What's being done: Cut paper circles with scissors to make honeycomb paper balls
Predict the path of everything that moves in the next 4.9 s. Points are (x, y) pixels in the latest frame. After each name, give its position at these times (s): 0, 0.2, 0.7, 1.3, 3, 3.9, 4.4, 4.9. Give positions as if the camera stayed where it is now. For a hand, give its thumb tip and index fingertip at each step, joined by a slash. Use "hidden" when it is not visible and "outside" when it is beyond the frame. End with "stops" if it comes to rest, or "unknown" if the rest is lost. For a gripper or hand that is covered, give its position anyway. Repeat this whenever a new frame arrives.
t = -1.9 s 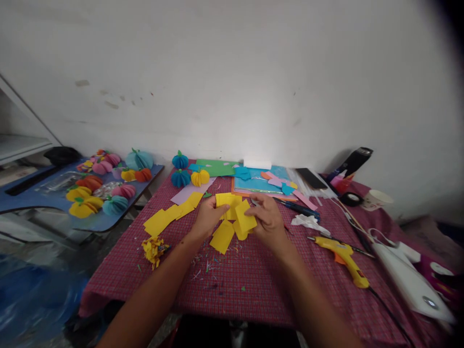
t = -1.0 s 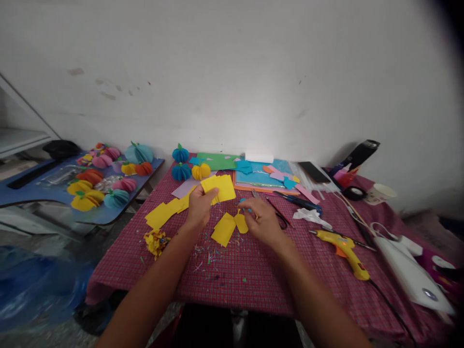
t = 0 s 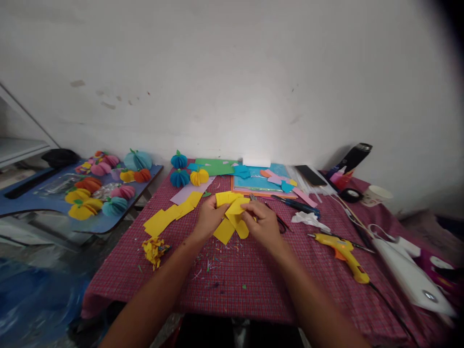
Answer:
stack of yellow paper rectangles: (223, 199) (225, 200) (231, 203) (220, 196) (224, 199) (233, 203) (224, 198) (236, 203)
yellow paper rectangle: (224, 232) (224, 232) (224, 232) (220, 235) (239, 226) (239, 208) hidden hidden
yellow paper oval: (242, 229) (242, 229) (242, 229) (242, 229) (242, 229) (242, 229) (236, 227) (233, 234)
right hand: (246, 212)/(240, 209) (246, 212)/(240, 211) (245, 211)/(238, 209) (225, 237)/(218, 233) (244, 230)/(245, 227) (243, 210)/(244, 214) (238, 226)/(242, 230) (247, 209)/(245, 196)

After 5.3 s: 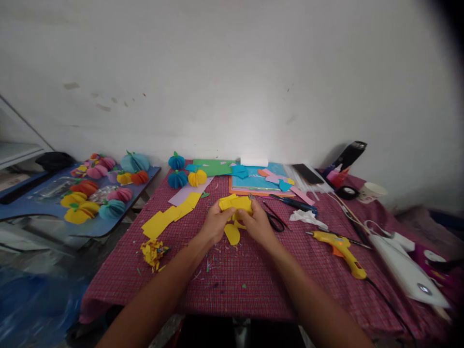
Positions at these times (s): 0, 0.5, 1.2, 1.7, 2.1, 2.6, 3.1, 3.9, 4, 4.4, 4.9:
stack of yellow paper rectangles: (235, 204) (234, 203) (218, 216) (237, 199) (242, 200) (245, 199) (244, 199) (228, 217) (229, 215) (234, 217) (220, 210)
left hand: (236, 208)/(235, 200) (222, 206)/(219, 194) (227, 218)/(227, 196) (234, 207)/(234, 204) (232, 206)/(227, 210) (232, 205)/(229, 208) (228, 202)/(228, 204) unknown
right hand: (240, 210)/(241, 204) (238, 206)/(237, 207) (230, 218)/(232, 217) unknown

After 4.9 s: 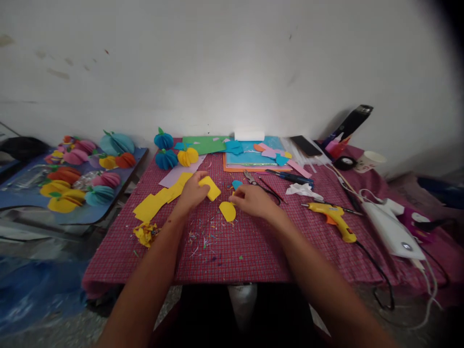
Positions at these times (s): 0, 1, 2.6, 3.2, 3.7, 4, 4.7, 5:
stack of yellow paper rectangles: (210, 189) (220, 199) stops
yellow paper oval: (228, 211) (251, 186) (249, 172) stops
curved yellow paper offcut: (238, 203) (238, 203) (242, 207) (212, 186) (184, 205) (167, 217) stops
blue paper oval template: (237, 185) (237, 185) (237, 184) (236, 186) (237, 188) (239, 192) (235, 200) (236, 198)
left hand: (208, 187)/(209, 174) (216, 187)/(215, 182) (232, 207)/(233, 211) (202, 183)/(206, 189) unknown
right hand: (230, 198)/(235, 200) (253, 182)/(254, 189) (238, 189)/(241, 188) (236, 190)/(238, 184) (241, 190)/(239, 187) (242, 186)/(243, 188) (234, 202)/(236, 203) (238, 201)/(234, 197)

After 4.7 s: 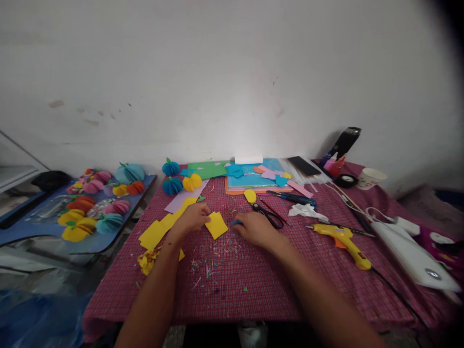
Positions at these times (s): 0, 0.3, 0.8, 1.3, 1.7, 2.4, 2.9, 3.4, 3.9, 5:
yellow paper rectangle: (216, 225) (215, 224) (222, 207) (237, 211) (238, 212) (236, 213) (237, 210) (232, 203) stops
blue paper oval template: (237, 223) (238, 221) (246, 208) (247, 214) (246, 214) (242, 220) (239, 218) (236, 208) stops
left hand: (209, 219)/(210, 217) (206, 217)/(207, 220) (214, 203)/(211, 206) (234, 211)/(232, 213) (235, 212)/(233, 218) (238, 222)/(241, 219) (236, 214)/(238, 215) (232, 208)/(235, 207) stops
right hand: (236, 226)/(238, 227) (240, 224)/(236, 220) (246, 205)/(247, 211) (243, 209)/(247, 215) (243, 209)/(246, 215) (239, 216)/(247, 221) (237, 215)/(239, 202) (238, 209)/(243, 216) stops

